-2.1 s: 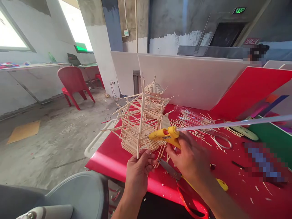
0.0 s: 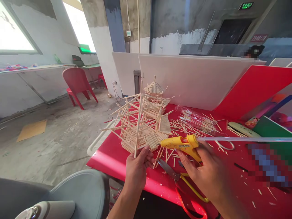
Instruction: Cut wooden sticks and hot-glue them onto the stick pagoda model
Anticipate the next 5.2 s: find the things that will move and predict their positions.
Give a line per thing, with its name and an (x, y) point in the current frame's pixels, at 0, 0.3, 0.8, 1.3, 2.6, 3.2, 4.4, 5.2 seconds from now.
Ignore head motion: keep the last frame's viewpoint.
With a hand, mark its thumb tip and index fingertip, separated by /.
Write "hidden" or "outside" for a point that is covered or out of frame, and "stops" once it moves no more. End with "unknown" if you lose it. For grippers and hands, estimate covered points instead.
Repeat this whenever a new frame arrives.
yellow hot glue gun: (185, 145) (185, 145) (186, 146) (185, 148) (210, 151) (232, 162) (233, 165) (233, 165)
left hand: (151, 146)/(148, 151) (152, 145)/(149, 152) (151, 144)/(149, 152) (150, 142)/(148, 149) (159, 166)/(157, 164) (176, 167)/(170, 155) (164, 165)/(173, 160) (164, 177)/(171, 176)
right hand: (182, 153)/(187, 147) (183, 154)/(187, 148) (183, 154)/(186, 148) (183, 157)/(187, 151) (211, 160)/(209, 156) (232, 163)/(232, 165) (206, 155)/(203, 166) (182, 163)/(176, 162)

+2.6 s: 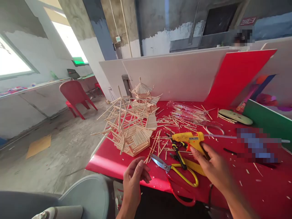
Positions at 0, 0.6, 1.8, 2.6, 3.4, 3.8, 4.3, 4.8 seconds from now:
yellow hot glue gun: (193, 141) (216, 149) (218, 151) stops
thin wooden stick: hidden hidden hidden hidden (157, 153) (152, 159) (154, 158) (149, 163)
left hand: (143, 160)/(144, 159) (159, 159)/(157, 150) (146, 159)/(159, 154) (152, 170)/(158, 168) (150, 163)/(149, 168) (151, 168)/(150, 163) (138, 171)/(138, 165) (150, 161)/(150, 163)
right hand: (192, 149)/(192, 145) (216, 149)/(218, 151) (185, 145)/(184, 155) (169, 155)/(164, 155) (163, 149)/(161, 152) (156, 161)/(154, 162) (156, 161)/(156, 168) (155, 172)/(153, 174)

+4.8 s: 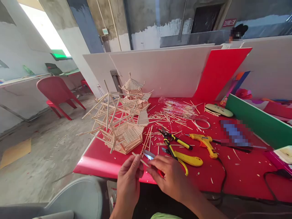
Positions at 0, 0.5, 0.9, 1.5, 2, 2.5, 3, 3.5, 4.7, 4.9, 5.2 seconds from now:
thin wooden stick: (141, 161) (143, 156) (137, 159) (126, 153) (127, 151) (128, 151) stops
left hand: (142, 158)/(143, 160) (148, 158)/(149, 161) (137, 158)/(138, 155) (126, 152)/(129, 152) (127, 150)/(129, 152) (128, 148)/(128, 151) (128, 148)/(128, 153) (127, 147)/(127, 153) (128, 146)/(128, 150) stops
right hand: (148, 169)/(145, 170) (158, 159)/(155, 161) (178, 142)/(175, 136) (165, 147)/(171, 134) (166, 147)/(170, 136) (164, 144)/(168, 135) (127, 163)/(135, 175) (128, 159)/(139, 172) (129, 159)/(136, 172) (129, 159)/(139, 171) (141, 158)/(152, 169)

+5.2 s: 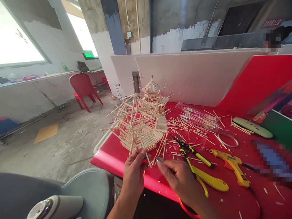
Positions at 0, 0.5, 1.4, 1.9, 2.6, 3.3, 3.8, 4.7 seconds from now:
black and yellow cutting pliers: (186, 150) (185, 147) (195, 173) (192, 174) (193, 174) (194, 176) (191, 173) (198, 180)
thin wooden stick: (146, 155) (167, 163) (168, 160) (175, 159) (180, 159) (185, 161) (182, 158) (175, 155)
left hand: (146, 151)/(145, 151) (169, 162)/(169, 164) (172, 159)/(172, 164) (177, 166)/(177, 171) (175, 167)/(177, 178) (182, 168)/(181, 175) (181, 166)/(178, 176) (174, 161)/(174, 164)
right hand: (159, 165)/(168, 179) (183, 160)/(193, 147) (206, 194)/(190, 159) (202, 190)/(184, 156) (204, 193)/(186, 160) (204, 194)/(187, 160) (202, 191)/(185, 158) (210, 203)/(187, 174)

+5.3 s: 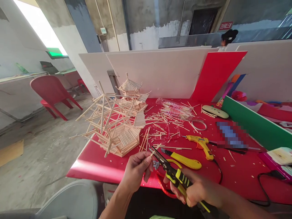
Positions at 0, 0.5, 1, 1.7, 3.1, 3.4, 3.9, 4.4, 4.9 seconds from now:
scissors with red and yellow handles: (161, 170) (161, 170) (161, 170) (160, 170) (155, 181) (157, 181) (166, 172) (164, 166) (164, 166)
black and yellow cutting pliers: (174, 173) (178, 163) (176, 172) (162, 142) stops
thin wooden stick: (155, 150) (155, 152) (155, 154) (136, 161) (132, 163) (134, 163) (138, 163) (139, 163) (128, 157)
left hand: (152, 156)/(154, 162) (154, 151)/(153, 143) (159, 156)/(159, 158) (136, 163)/(136, 159) (136, 167)/(137, 164) (137, 166)/(138, 164) (137, 165)/(138, 163) (137, 162)/(136, 166) (130, 159)/(132, 158)
right hand: (186, 197)/(168, 185) (188, 179)/(170, 161) (190, 184)/(168, 167) (165, 171)/(159, 157) (150, 192)/(152, 167) (151, 190)/(153, 166) (163, 177)/(165, 161) (145, 166)/(140, 159) (135, 163)/(132, 162)

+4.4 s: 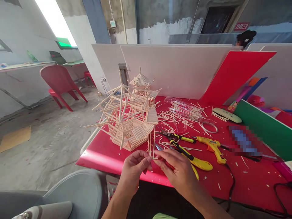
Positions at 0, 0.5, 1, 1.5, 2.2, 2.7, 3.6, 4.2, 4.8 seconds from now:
yellow hot glue gun: (214, 146) (214, 146) (214, 146) (212, 143) (198, 133) (177, 134) (160, 134) (157, 129) (152, 130)
thin wooden stick: (154, 158) (143, 151) (143, 148) (158, 147) (133, 141) (132, 137) (133, 139) (132, 141) (131, 142)
left hand: (152, 156)/(149, 160) (145, 153)/(145, 152) (146, 149)/(144, 151) (161, 145)/(156, 149) (137, 141)/(136, 147) (135, 136)/(134, 146) (136, 138)/(135, 145) (134, 141)/(134, 148) (133, 142)/(133, 149)
right hand: (160, 161)/(155, 154) (151, 157)/(147, 156) (149, 158)/(146, 158) (206, 148)/(207, 144) (194, 143)/(196, 145) (174, 143)/(177, 147) (162, 140)/(160, 140) (157, 136)/(157, 133) (152, 134)/(155, 130)

